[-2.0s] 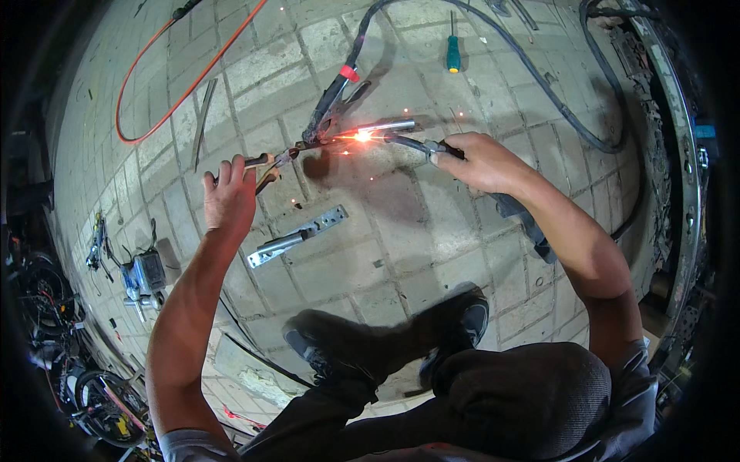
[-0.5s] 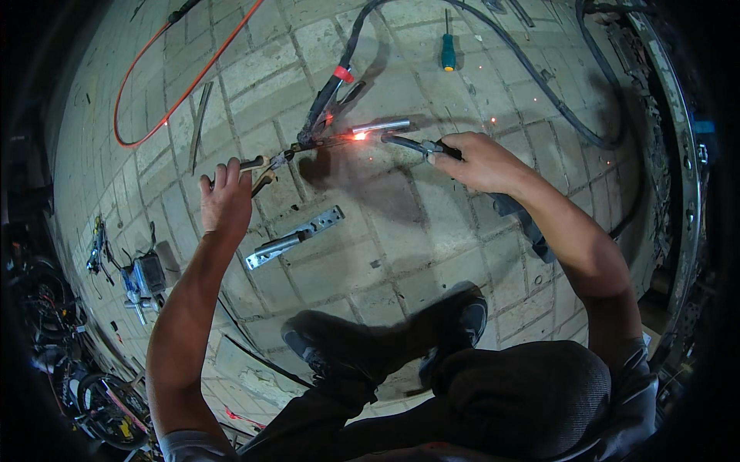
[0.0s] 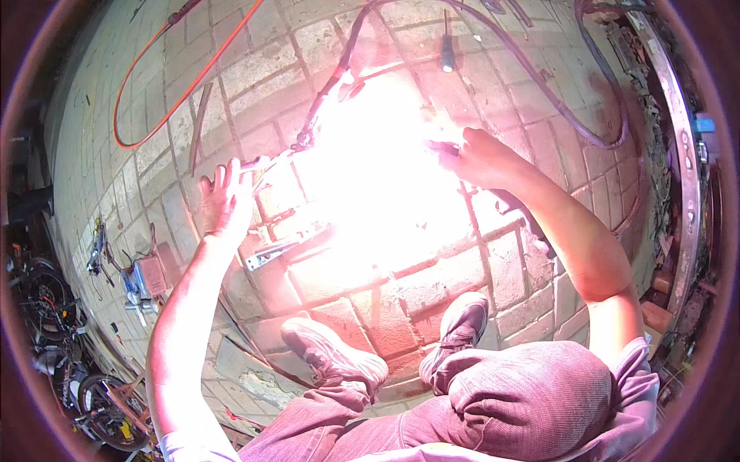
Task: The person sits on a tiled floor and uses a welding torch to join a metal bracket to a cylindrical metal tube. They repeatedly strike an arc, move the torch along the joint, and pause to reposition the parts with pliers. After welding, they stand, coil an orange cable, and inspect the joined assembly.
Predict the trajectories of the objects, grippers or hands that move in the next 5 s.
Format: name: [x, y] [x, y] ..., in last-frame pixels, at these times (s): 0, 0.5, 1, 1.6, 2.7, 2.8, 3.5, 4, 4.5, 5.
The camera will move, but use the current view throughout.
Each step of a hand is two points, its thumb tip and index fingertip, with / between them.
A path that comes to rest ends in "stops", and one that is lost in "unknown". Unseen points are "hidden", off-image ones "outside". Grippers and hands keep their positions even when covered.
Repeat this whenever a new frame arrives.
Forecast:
black welding torch: [439, 147] [433, 146] [433, 146] [439, 147] [451, 150] [456, 150] [475, 151] [463, 145] stops
left hand: [242, 190]/[242, 179] [239, 188]/[242, 173] [242, 189]/[242, 178] [240, 190]/[241, 180] [241, 191]/[243, 176] [241, 191]/[243, 176] [223, 187]/[236, 163] [223, 188]/[236, 162] [239, 194]/[241, 179] [239, 192]/[242, 173]
right hand: [435, 155]/[440, 151] [437, 156]/[448, 159] [439, 158]/[451, 163] [444, 161]/[454, 167] [448, 165]/[456, 170] [456, 164]/[464, 171] [482, 157]/[491, 164] [469, 153]/[484, 168] [464, 163]/[474, 163] [468, 164]/[472, 164]

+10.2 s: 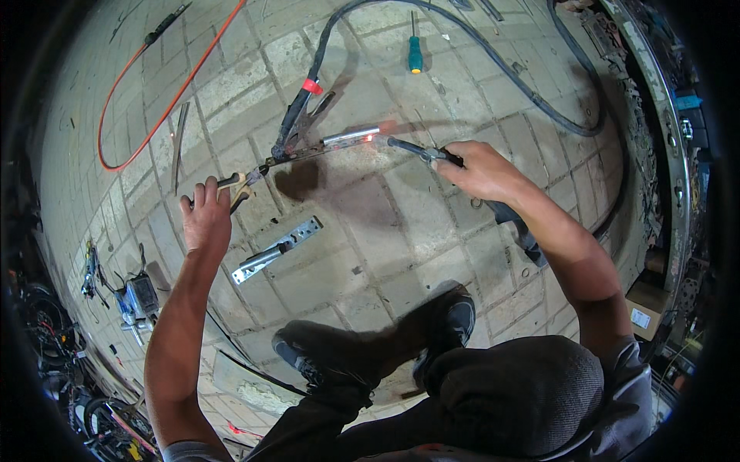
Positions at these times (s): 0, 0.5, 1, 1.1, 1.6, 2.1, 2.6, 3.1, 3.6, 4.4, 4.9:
black welding torch: [432, 154] [428, 153] [431, 152] [431, 152] [439, 154] [432, 153] [433, 152] [449, 152] [440, 153] stops

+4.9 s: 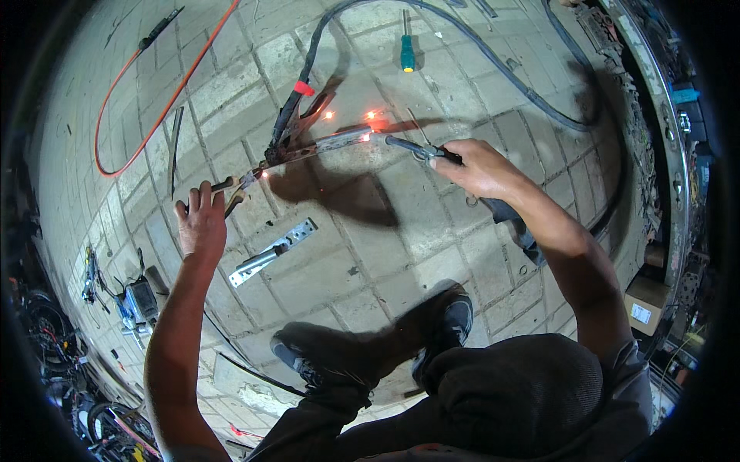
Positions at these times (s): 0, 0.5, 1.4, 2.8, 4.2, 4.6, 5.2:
black welding torch: [430, 151] [429, 145] [435, 148] [437, 167] [482, 201] [543, 248] [550, 261]
yellow and black pliers: [235, 188] [235, 188] [237, 186] [233, 189] [236, 194] [242, 214] [238, 200]
metal bracket with cylindrical tube: [323, 146] [323, 145] [325, 145] [323, 146] [304, 154] [328, 154] [327, 152]
left hand: [215, 211]/[216, 194] [215, 212]/[219, 186] [215, 210]/[217, 193] [215, 210]/[215, 196] [224, 204]/[223, 187] [239, 227]/[240, 221] [230, 222]/[235, 218]
right hand: [436, 164]/[454, 169] [439, 157]/[458, 166] [434, 159]/[450, 160] [437, 194]/[442, 162] [479, 224]/[488, 205] [540, 272]/[545, 244] [550, 287]/[554, 256]

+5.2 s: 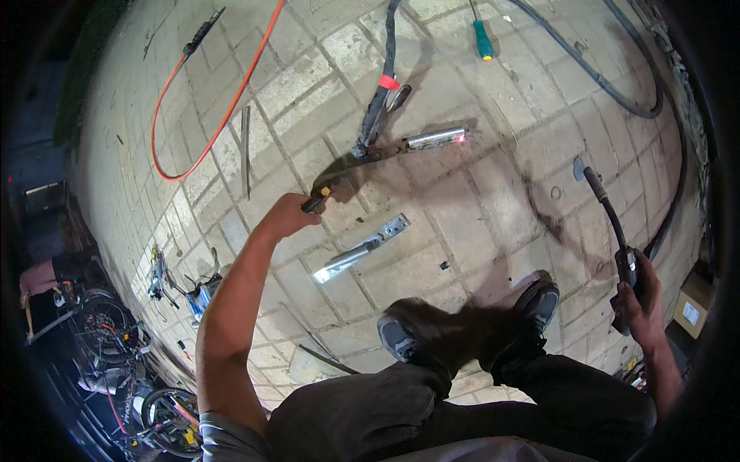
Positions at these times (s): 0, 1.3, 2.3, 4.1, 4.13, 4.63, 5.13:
black welding torch: [624, 261] [631, 260] [627, 260] [597, 262] [597, 258] [595, 259] [553, 234]
yellow and black pliers: [320, 196] [311, 173] [308, 175] [330, 197] [329, 194] [316, 172] [311, 154]
metal bracket with cylindrical tube: [410, 144] [395, 144] [399, 145] [421, 170] [420, 165] [411, 144] [411, 144]
left hand: [313, 219]/[318, 214] [295, 193]/[307, 186] [298, 192]/[308, 186] [316, 211]/[314, 183] [317, 211]/[314, 183] [302, 191]/[299, 164] [286, 163]/[297, 140]
right hand: [624, 287]/[627, 255] [626, 285]/[639, 251] [622, 287]/[635, 253] [598, 289]/[600, 252] [598, 289]/[599, 252] [592, 293]/[597, 250] [557, 261]/[558, 223]

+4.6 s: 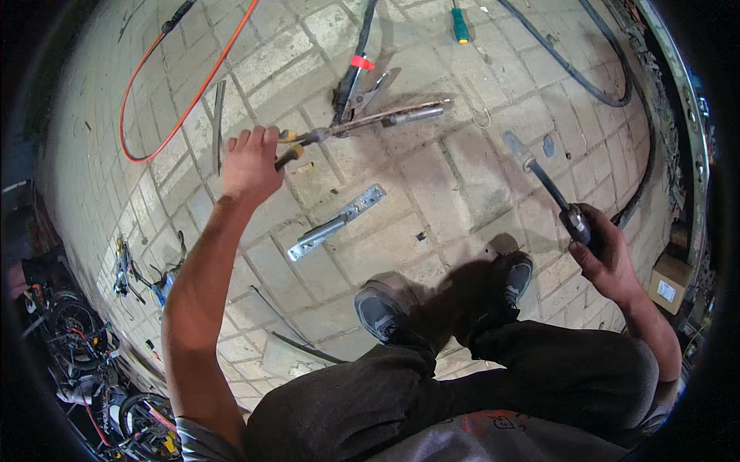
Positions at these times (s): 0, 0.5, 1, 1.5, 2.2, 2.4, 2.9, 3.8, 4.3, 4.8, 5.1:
black welding torch: [573, 219] [531, 198] [483, 160] [469, 143] [463, 129] [458, 128] [470, 133] stops
yellow and black pliers: [291, 143] [287, 127] stops
left hand: [277, 163]/[275, 135] [261, 135]/[273, 112] [257, 127]/[273, 112] [259, 126]/[275, 112] [268, 127]/[277, 112] [273, 130]/[274, 110] [261, 127]/[273, 110] [275, 129]/[277, 111] [273, 125]/[275, 111] [262, 127]/[274, 112] [263, 128]/[275, 112]
right hand: [574, 250]/[574, 212] [537, 222]/[535, 188] [493, 173]/[491, 158] [478, 156]/[478, 149] [473, 142]/[482, 141] [469, 141]/[463, 130] [480, 148]/[474, 137] [471, 150]/[472, 139] [473, 152]/[468, 137] [478, 150]/[478, 142] [477, 150]/[477, 142]

